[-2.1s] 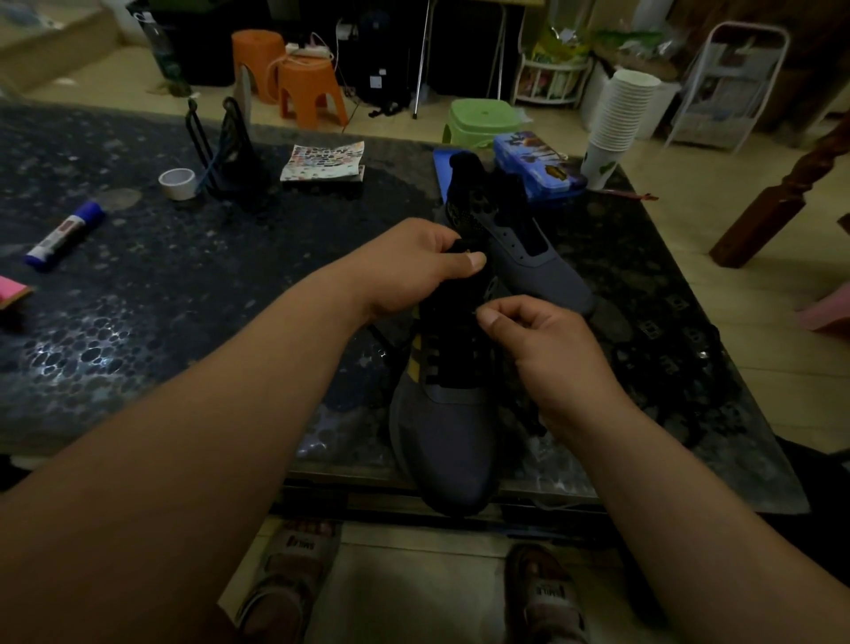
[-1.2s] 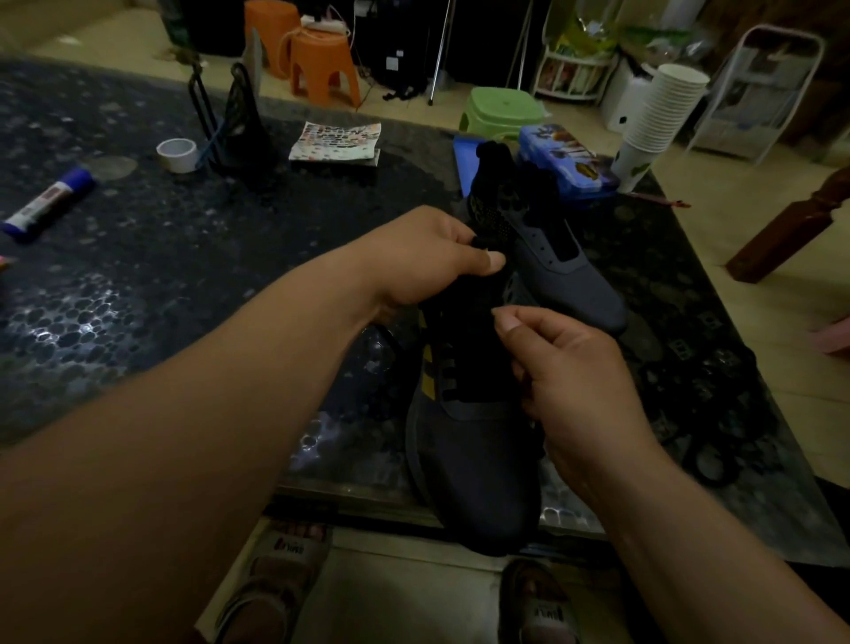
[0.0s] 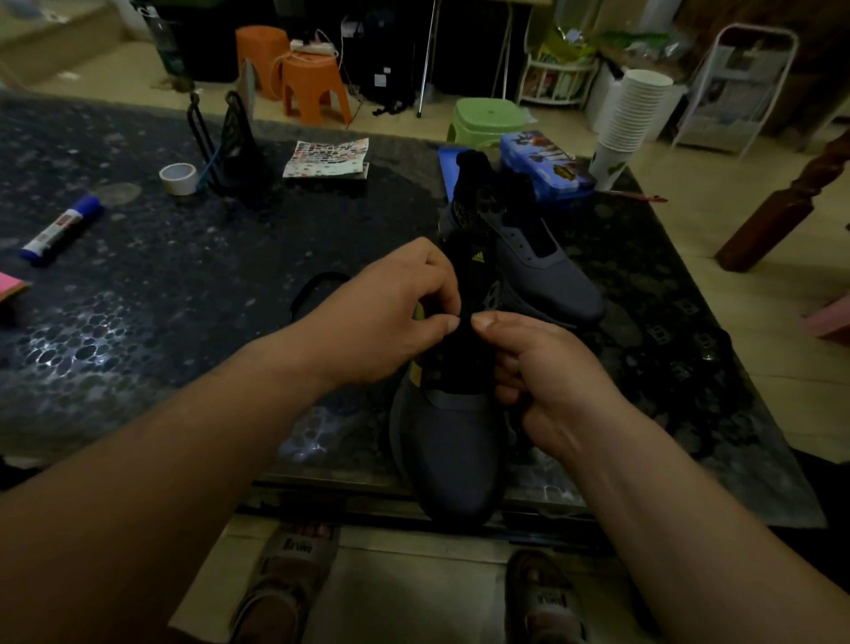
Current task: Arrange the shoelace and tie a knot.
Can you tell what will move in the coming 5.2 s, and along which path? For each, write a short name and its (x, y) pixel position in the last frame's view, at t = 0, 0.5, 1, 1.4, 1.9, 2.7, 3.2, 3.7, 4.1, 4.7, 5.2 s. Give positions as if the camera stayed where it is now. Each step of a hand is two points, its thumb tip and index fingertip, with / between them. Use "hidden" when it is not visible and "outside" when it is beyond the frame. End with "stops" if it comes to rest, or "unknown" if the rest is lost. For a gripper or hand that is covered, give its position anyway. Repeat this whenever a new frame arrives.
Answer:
grey sneaker with yellow stripes: (454, 385) (451, 382) (451, 382) (451, 382) (430, 451) (424, 417) (439, 422) (447, 415) stops
black shoelace: (462, 340) (455, 339) (458, 333) (448, 322) (378, 295) (403, 325) (511, 293) (459, 332) (460, 350) (457, 335) (449, 347)
left hand: (454, 319)/(453, 315) (407, 261)/(413, 265) (423, 308)/(398, 329) (313, 258)/(297, 284) (311, 264)/(305, 285) (406, 270)/(405, 277) (494, 314)/(516, 295) (457, 279)/(431, 324) (486, 278)/(484, 271) (429, 323)/(416, 342) (452, 314)/(466, 321)
right hand: (475, 324)/(472, 325) (502, 314)/(487, 317) (531, 293)/(519, 285) (550, 300)/(531, 294) (419, 338)/(413, 340) (412, 340)/(438, 343) (591, 221)/(557, 251) (596, 259)/(540, 287) (502, 265)/(459, 272) (510, 270)/(467, 279) (481, 304)/(458, 308)

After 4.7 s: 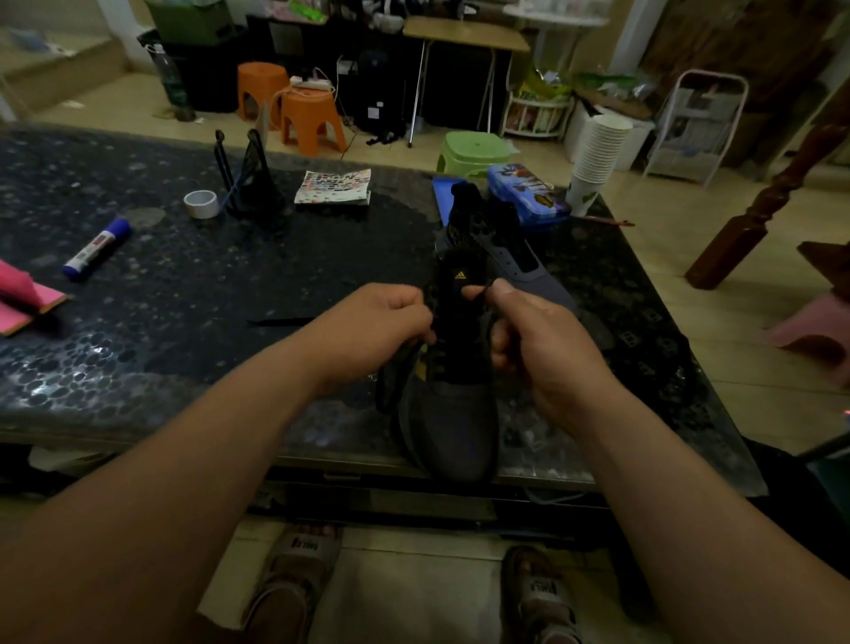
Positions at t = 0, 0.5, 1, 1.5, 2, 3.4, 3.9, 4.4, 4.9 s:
grey sneaker with yellow stripes: (452, 372) (452, 372) (452, 372) (452, 372) (465, 364) (470, 361) (468, 356) (472, 350) (470, 349)
left hand: (435, 322)/(425, 338) (453, 315)/(465, 321) (437, 307)/(454, 299) (452, 306)/(445, 321) (432, 313)/(433, 328) (448, 321)/(451, 329) (438, 311)/(444, 320) (438, 302)/(444, 308) (446, 314)/(450, 317)
right hand: (499, 279)/(465, 287) (477, 307)/(458, 310) (475, 311)/(464, 317) (478, 284)/(482, 298) (463, 286)/(476, 276) (478, 275)/(466, 281) (476, 278)/(462, 283) (475, 278)/(460, 279) (483, 278)/(464, 275)

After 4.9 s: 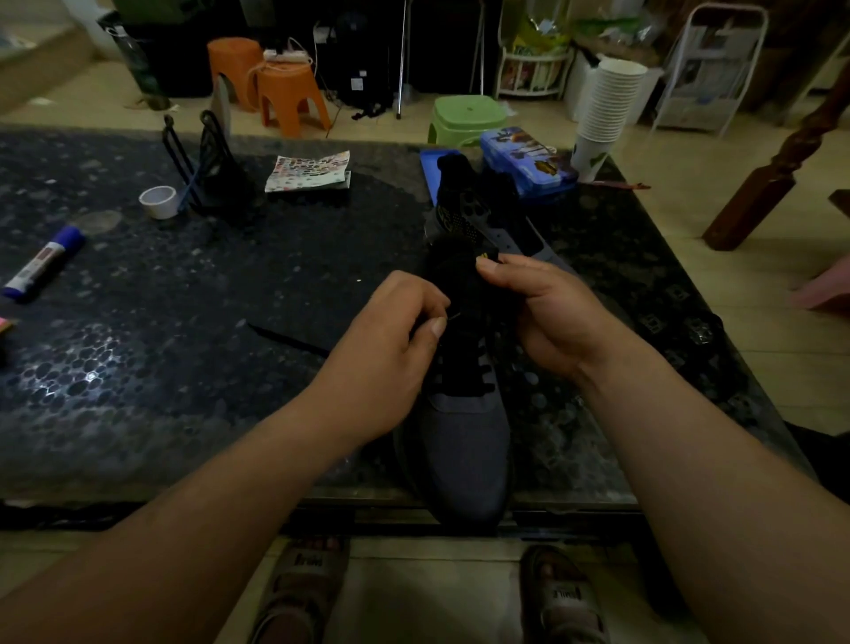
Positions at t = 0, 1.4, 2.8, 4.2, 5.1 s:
grey sneaker with yellow stripes: (460, 381) (452, 385) (451, 391) (456, 397) (427, 400)
black shoelace: (460, 340) (455, 343) (454, 349) (454, 345) (434, 341)
right hand: (478, 272)/(455, 268) (478, 275)/(453, 272) (467, 276)/(446, 277) (470, 331)/(470, 333) (444, 327)/(447, 324)

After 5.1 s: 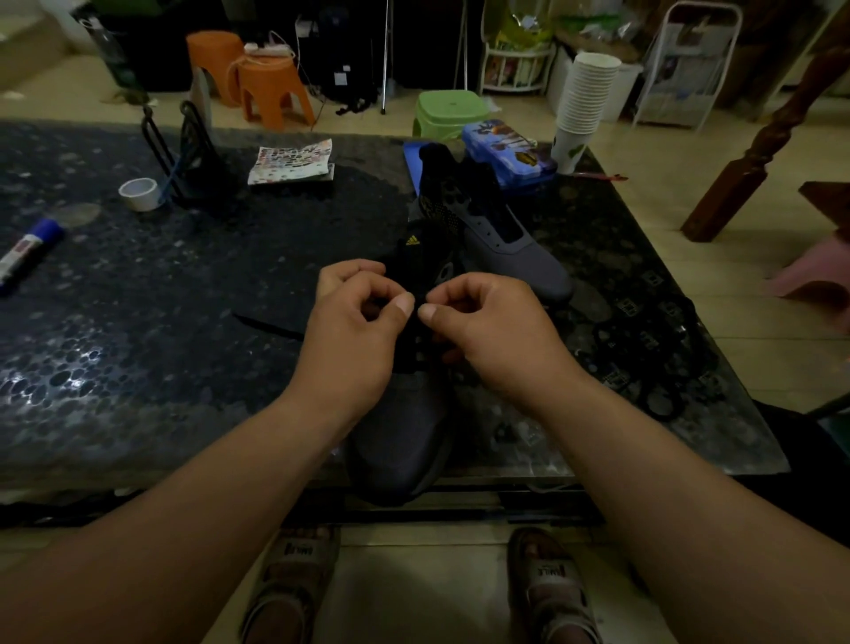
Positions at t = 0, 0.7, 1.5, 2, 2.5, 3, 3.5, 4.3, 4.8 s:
grey sneaker with yellow stripes: (409, 378) (410, 375) (402, 378) (406, 377) (414, 391) (404, 403) (411, 398) (417, 382) (417, 382)
black shoelace: (416, 323) (424, 325) (418, 323) (422, 324) (432, 326) (418, 335) (432, 320) (416, 321) (431, 316)
left hand: (404, 296)/(408, 301) (413, 304)/(411, 311) (402, 303)/(409, 308) (409, 306)/(402, 304) (417, 325)/(407, 313) (420, 348)/(368, 295) (423, 349)/(363, 300) (365, 314)/(371, 327) (340, 314)/(367, 332)
right hand: (424, 308)/(428, 306) (436, 308)/(434, 317) (433, 305)/(429, 310) (466, 280)/(457, 299) (458, 287)/(465, 288) (438, 327)/(447, 353) (623, 227)/(635, 247) (522, 289)/(519, 302) (571, 277)/(552, 281)

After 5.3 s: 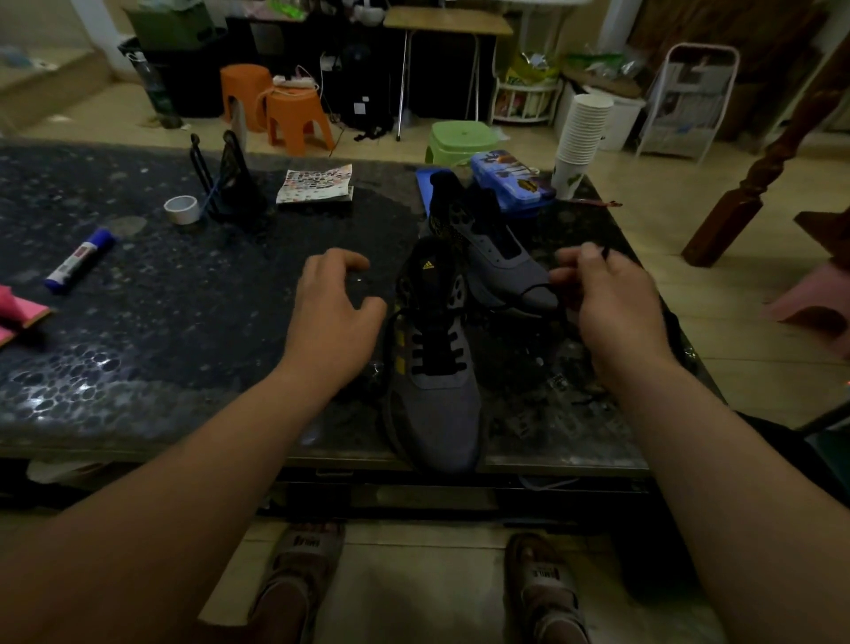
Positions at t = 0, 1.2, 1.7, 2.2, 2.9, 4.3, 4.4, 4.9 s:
black shoelace: (437, 323) (417, 328) (446, 333) (448, 329) (450, 329) (453, 325) (454, 324) (450, 308)
left hand: (373, 298)/(367, 267) (397, 232)/(422, 234) (449, 297)/(451, 303) (458, 295)/(447, 301) (455, 290)/(452, 297) (442, 288)/(454, 287) (440, 290)/(457, 286) (419, 284)/(449, 284)
right hand: (594, 245)/(558, 258) (448, 274)/(454, 276) (473, 293)/(482, 281) (467, 286)/(476, 281) (468, 301)/(466, 308) (466, 303)/(465, 294) (463, 303)/(466, 307) (592, 273)/(584, 270)

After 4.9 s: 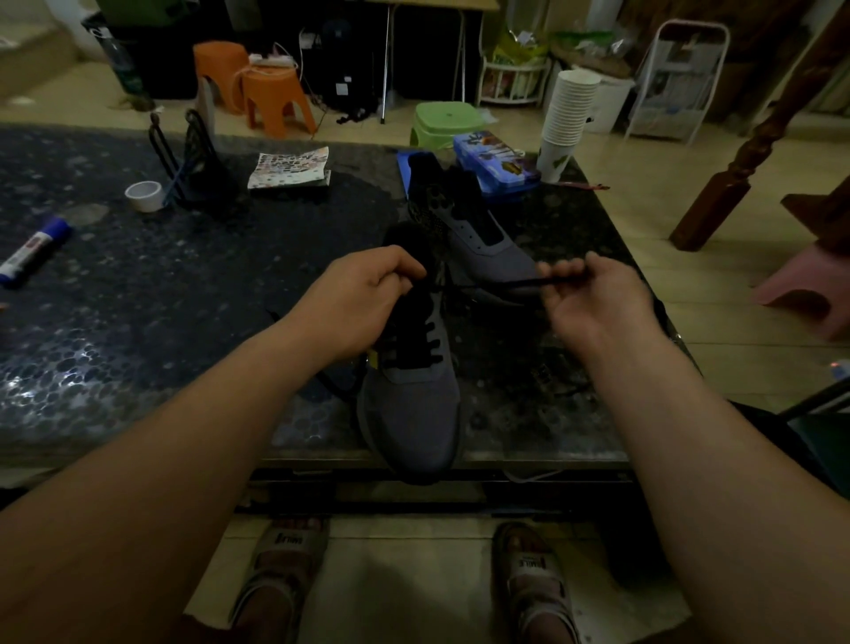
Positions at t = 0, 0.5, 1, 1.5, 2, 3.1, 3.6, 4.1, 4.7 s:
black shoelace: (428, 297) (431, 309) (417, 311) (390, 297) (395, 269) (409, 311) (397, 317) (394, 318) (408, 309)
left hand: (392, 273)/(425, 273) (421, 306)/(429, 269) (384, 278)/(389, 263) (378, 300)/(370, 304) (336, 236)/(335, 267) (401, 284)/(374, 304) (366, 294)/(373, 309) (370, 300)/(372, 306) (351, 290)/(349, 310)
right hand: (575, 259)/(567, 256) (470, 281)/(477, 300) (503, 284)/(503, 298) (383, 313)/(363, 264) (444, 229)/(445, 246) (419, 263)/(414, 271) (398, 284)/(393, 294) (388, 286)/(383, 291) (432, 272)/(421, 259)

